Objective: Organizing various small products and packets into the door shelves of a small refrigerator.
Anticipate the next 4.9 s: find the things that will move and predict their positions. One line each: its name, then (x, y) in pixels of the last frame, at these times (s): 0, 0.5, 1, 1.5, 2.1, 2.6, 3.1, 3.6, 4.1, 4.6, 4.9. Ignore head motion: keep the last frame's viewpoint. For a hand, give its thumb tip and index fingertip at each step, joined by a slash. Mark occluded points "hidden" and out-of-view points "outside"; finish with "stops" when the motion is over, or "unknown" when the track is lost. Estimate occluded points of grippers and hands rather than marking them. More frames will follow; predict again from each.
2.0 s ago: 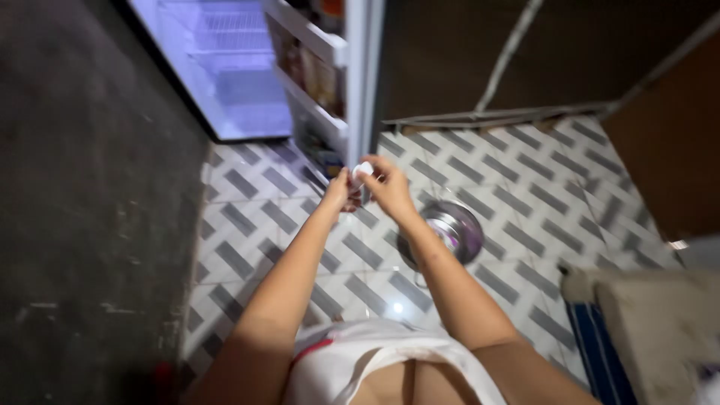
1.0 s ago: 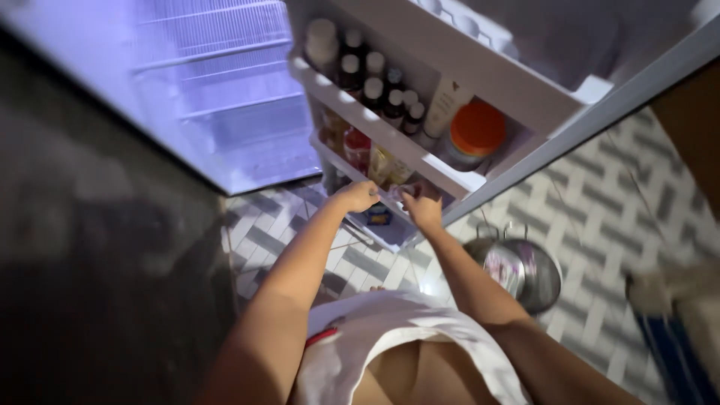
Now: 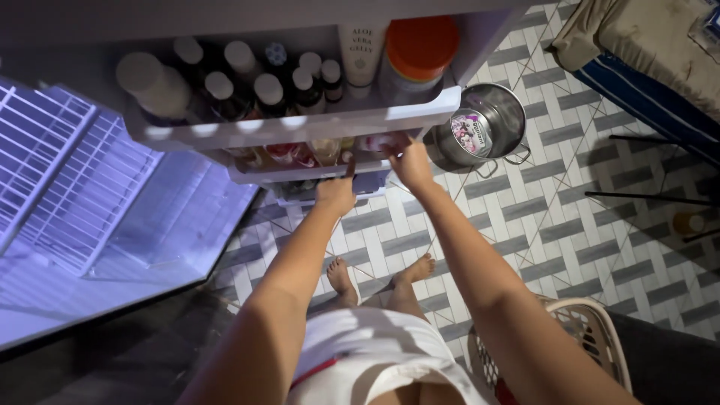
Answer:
left hand: (352, 193)/(350, 154) (369, 194)/(368, 154) (382, 195)/(382, 165) (502, 211)/(497, 209) outside outside outside outside outside outside outside
right hand: (383, 147)/(386, 137) (372, 136)/(374, 133) (386, 141)/(391, 136) (518, 195)/(522, 197) outside outside outside outside outside outside outside

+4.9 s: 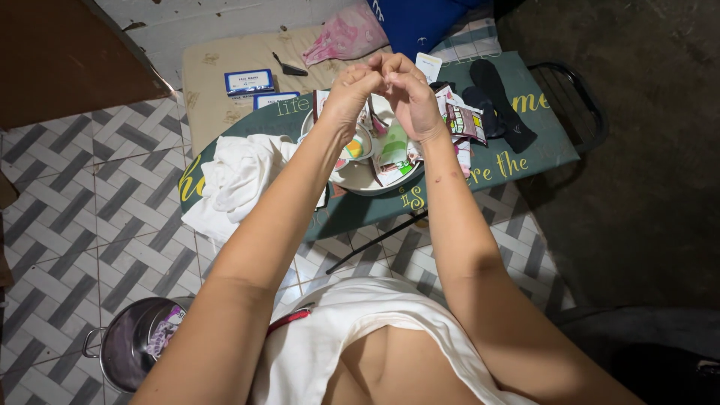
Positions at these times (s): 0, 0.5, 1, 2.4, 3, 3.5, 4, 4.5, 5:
green tube with white cap: (394, 143) (394, 143) (387, 143) (221, 182) (201, 192) (201, 165) (189, 172) (176, 179) (220, 133)
white cloth: (236, 183) (236, 183) (236, 183) (237, 188) (216, 181) (225, 182) (231, 196) (239, 209) (222, 192)
left hand: (379, 80)/(381, 84) (340, 90)/(326, 94) (229, 128)/(184, 147) (220, 134)/(225, 121) (182, 130)/(206, 126) (158, 136)/(206, 114) (225, 151)/(212, 125) (199, 138)/(230, 129) (184, 130)/(223, 128)
right hand: (394, 76)/(391, 79) (420, 81)/(421, 81) (384, 135)/(409, 113) (236, 182)/(235, 138) (221, 189)/(217, 157) (224, 170)/(229, 144) (244, 155)/(246, 133) (203, 165)/(208, 131) (264, 112)/(277, 96)

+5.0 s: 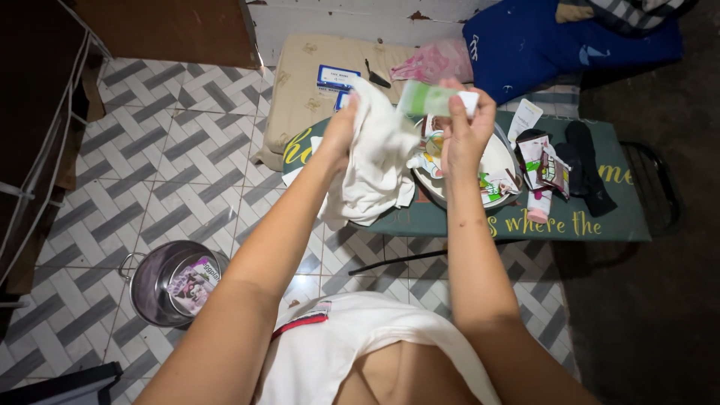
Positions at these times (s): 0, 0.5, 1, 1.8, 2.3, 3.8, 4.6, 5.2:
green tube with white cap: (435, 101) (375, 139) (397, 115) outside outside outside outside outside
white cloth: (371, 155) (355, 158) (348, 181) (376, 163) stops
left hand: (355, 95)/(381, 103) (367, 88)/(374, 89) (351, 138)/(340, 110) outside outside outside outside outside
right hand: (447, 98)/(460, 88) (355, 160)/(380, 130) (399, 123)/(394, 106) outside outside outside outside outside

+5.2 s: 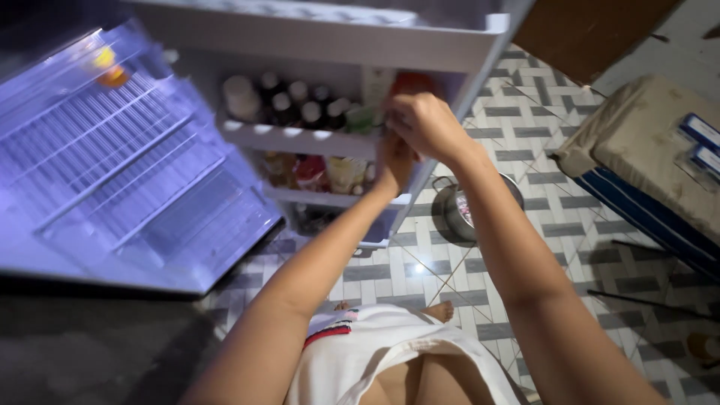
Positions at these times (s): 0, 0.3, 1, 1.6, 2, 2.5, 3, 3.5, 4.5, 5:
green tube with white cap: (361, 117) (361, 117) hidden hidden hidden hidden hidden hidden (399, 186) (380, 173)
left hand: (410, 136)/(417, 135) (546, 181)/(549, 180) outside outside outside (690, 165)/(692, 160) (438, 204)/(430, 196) (331, 139)/(324, 116) (386, 177)/(386, 163) (360, 202)/(361, 197)
right hand: (392, 125)/(387, 112) (531, 152)/(529, 153) outside outside outside outside (494, 211)/(482, 204) (366, 142)/(359, 138) (402, 175)/(398, 166) (392, 178)/(394, 175)

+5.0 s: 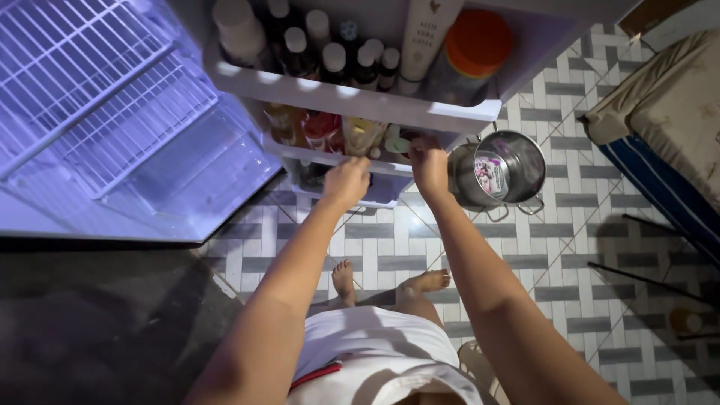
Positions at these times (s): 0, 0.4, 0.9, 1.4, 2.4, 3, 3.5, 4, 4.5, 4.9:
left hand: (367, 173)/(368, 165) (358, 138)/(341, 97) (359, 126)/(343, 105) (378, 154)/(334, 140) outside outside outside outside outside outside
right hand: (411, 148)/(414, 144) (404, 137)/(408, 136) (407, 143)/(403, 142) (416, 159)/(419, 146) outside outside outside outside outside outside

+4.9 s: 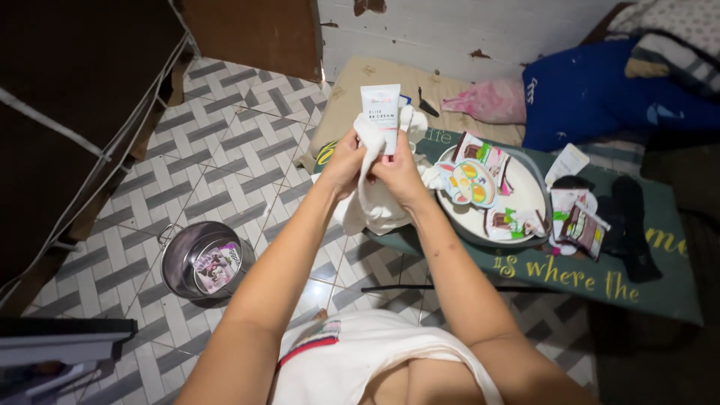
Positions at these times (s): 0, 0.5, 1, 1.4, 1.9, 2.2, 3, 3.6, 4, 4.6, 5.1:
white cloth: (377, 180) (375, 173) (389, 153) (397, 156) (388, 181) (381, 161) (385, 169) (379, 184) (378, 182) (375, 179) (378, 176)
white BB cream tube with pink cap: (381, 116) (378, 128) (403, 123) (405, 144) (416, 148) (433, 130) (400, 106) (401, 88) (404, 87) (390, 85) (414, 92)
left hand: (378, 139)/(380, 128) (371, 104)/(381, 111) (374, 107)/(405, 107) (389, 91)/(396, 101) (403, 103)/(405, 110) (403, 115)/(409, 112) (385, 105)/(397, 119) (395, 136)/(388, 113) (379, 120)/(384, 124) (368, 116)/(380, 126) (388, 117)/(402, 113)
right hand: (364, 163)/(376, 131) (366, 165)/(374, 135) (393, 156)/(400, 138) (390, 160)/(394, 144) (411, 176)/(412, 164) (446, 163)/(434, 147) (409, 117)/(391, 128) (375, 133)/(404, 91) (386, 119)/(403, 99) (398, 125)/(402, 88) (412, 97)/(418, 85)

